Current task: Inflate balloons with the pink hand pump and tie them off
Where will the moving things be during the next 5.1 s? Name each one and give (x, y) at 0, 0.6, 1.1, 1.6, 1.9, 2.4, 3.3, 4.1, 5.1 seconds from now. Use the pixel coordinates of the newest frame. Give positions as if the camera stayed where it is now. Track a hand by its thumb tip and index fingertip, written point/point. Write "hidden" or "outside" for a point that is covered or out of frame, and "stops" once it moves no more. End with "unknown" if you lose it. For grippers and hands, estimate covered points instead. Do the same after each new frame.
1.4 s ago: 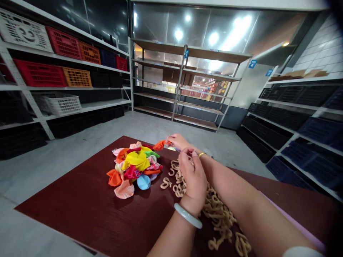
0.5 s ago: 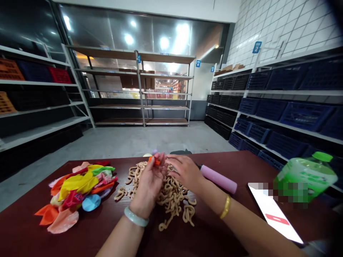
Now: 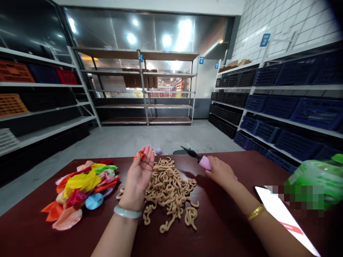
orange Hello Kitty balloon: (141, 155) (143, 160) (149, 161) (151, 161) (144, 162) (116, 155) (114, 156) (128, 151) (142, 146)
pink hand pump: (209, 165) (183, 172) (187, 173) (186, 175) (186, 175) (189, 173) (189, 178) (186, 176) (185, 175)
left hand: (140, 153)/(143, 149) (148, 154)/(152, 154) (161, 158)/(163, 159) (162, 157)/(165, 158) (156, 155)/(157, 158) (135, 154)/(137, 157) (133, 153)/(135, 157) (149, 154)/(149, 158) (162, 158)/(164, 160)
right hand: (205, 170)/(206, 161) (179, 177)/(183, 169) (181, 179)/(185, 172) (177, 182)/(180, 170) (179, 180)/(182, 171) (183, 178)/(186, 170) (181, 185)/(184, 176) (176, 180)/(182, 172) (176, 180)/(181, 172)

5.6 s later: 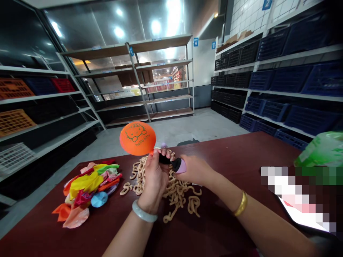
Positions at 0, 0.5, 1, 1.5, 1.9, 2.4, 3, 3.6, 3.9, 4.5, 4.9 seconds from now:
orange Hello Kitty balloon: (138, 138) (101, 152) (135, 149) (104, 151) (134, 148) (124, 150) (132, 146) (94, 154) (127, 150) (81, 154) (118, 149)
left hand: (157, 149)/(159, 153) (126, 151)/(131, 155) (158, 154)/(159, 159) (126, 151)/(130, 155) (157, 155)/(162, 159) (126, 150)/(135, 152) (159, 155)/(162, 158) (131, 151)/(128, 156) (154, 155)/(156, 157) (126, 151)/(124, 157) (150, 153)/(151, 158)
right hand: (176, 174)/(179, 163) (182, 174)/(187, 166) (178, 174)/(181, 167) (183, 172)/(187, 163) (179, 173)/(183, 163) (181, 170)/(185, 159) (180, 174)/(183, 164) (182, 172)/(184, 162) (181, 174)/(182, 165) stops

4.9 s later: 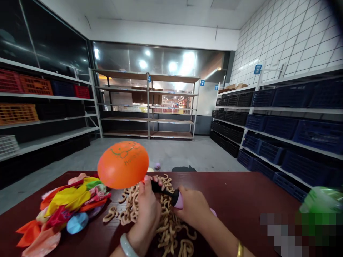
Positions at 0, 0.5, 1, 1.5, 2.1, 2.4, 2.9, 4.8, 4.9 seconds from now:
orange Hello Kitty balloon: (123, 165) (107, 163) (122, 167) (110, 159) (128, 164) (129, 162) (97, 166) (89, 164) (102, 164)
left hand: (152, 175)/(151, 181) (142, 170)/(139, 174) (152, 175)/(151, 180) (144, 169)/(142, 173) (155, 176)/(154, 180) (157, 175)/(156, 180) (136, 169)/(135, 174) (129, 167)/(128, 172) (136, 168)/(135, 174)

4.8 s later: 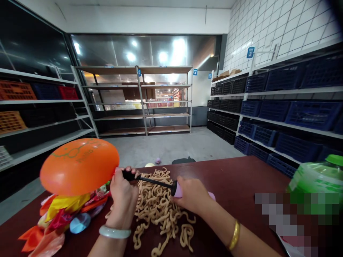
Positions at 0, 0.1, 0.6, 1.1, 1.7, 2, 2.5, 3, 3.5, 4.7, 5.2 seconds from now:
orange Hello Kitty balloon: (80, 167) (94, 166) (119, 165) (77, 169) (139, 151) (130, 156) (77, 168) (121, 170) (71, 177) (94, 169) (114, 157)
pink hand pump: (181, 191) (182, 189) (179, 190) (180, 192) (179, 192) (180, 189) (182, 187) (181, 188) (183, 186) (192, 179) (211, 182)
left hand: (124, 165)/(124, 170) (131, 166)/(131, 171) (157, 173)/(157, 177) (125, 166)/(124, 170) (157, 172)/(160, 176) (156, 171)/(156, 169) (127, 165)/(126, 169) (159, 172)/(160, 174) (124, 166)/(126, 168) (137, 168)/(137, 171) (147, 168)/(147, 170)
right hand: (173, 197)/(179, 186) (174, 197)/(180, 186) (174, 197)/(177, 187) (175, 198)/(180, 187) (175, 195)/(178, 187) (175, 193)/(180, 185) (179, 193)/(183, 184) (176, 192)/(181, 184) (179, 194)/(183, 185) (185, 182)/(184, 172) (197, 180)/(200, 172)

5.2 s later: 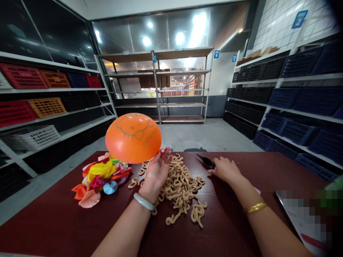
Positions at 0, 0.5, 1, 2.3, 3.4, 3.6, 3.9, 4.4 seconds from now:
orange Hello Kitty balloon: (133, 138) (163, 144) (147, 142) (148, 130) (153, 130) (160, 127) (156, 131) (150, 122)
pink hand pump: (225, 171) (227, 181) stops
beige piece of string: hidden hidden hidden (169, 133) (155, 149) (133, 155) (154, 154) (148, 152)
left hand: (162, 151)/(162, 153) (191, 164)/(191, 162) (174, 153)/(175, 152) (149, 146)/(151, 153) (163, 151)/(163, 155) (162, 152)/(159, 156) (162, 152)/(160, 154) (154, 149)/(152, 152)
right hand: (210, 168)/(213, 161) (188, 166)/(191, 171) (179, 162)/(181, 166) (170, 110)/(173, 112) (149, 143)/(149, 146) (144, 145)/(146, 152) (161, 157)/(164, 160) unknown

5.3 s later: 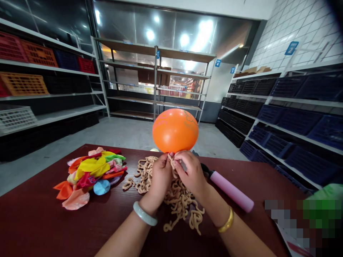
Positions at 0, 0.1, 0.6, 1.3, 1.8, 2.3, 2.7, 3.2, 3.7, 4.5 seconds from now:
orange Hello Kitty balloon: (175, 131) (175, 128) (175, 134) (180, 135) (178, 133) (176, 133) (173, 133) (173, 135) (172, 133) (179, 136)
beige piece of string: (172, 161) (173, 162) (178, 160) (177, 160) (177, 160) (180, 162) (180, 161) (182, 161) (190, 165) (182, 163)
left hand: (173, 156)/(177, 160) (174, 157)/(178, 161) (178, 160)/(180, 163) (178, 159)/(181, 163) (177, 158)/(180, 159) (180, 161)/(182, 162) (180, 160)/(182, 160) (181, 159)/(183, 161) (191, 162)/(186, 170) (185, 162)/(183, 167)
right hand: (175, 162)/(172, 163) (176, 162)/(174, 161) (181, 160)/(181, 161) (182, 161)/(181, 161) (182, 159)/(178, 161) (182, 160)/(182, 162) (188, 158)/(186, 159) (188, 157)/(186, 157) (197, 154)/(193, 154) unknown

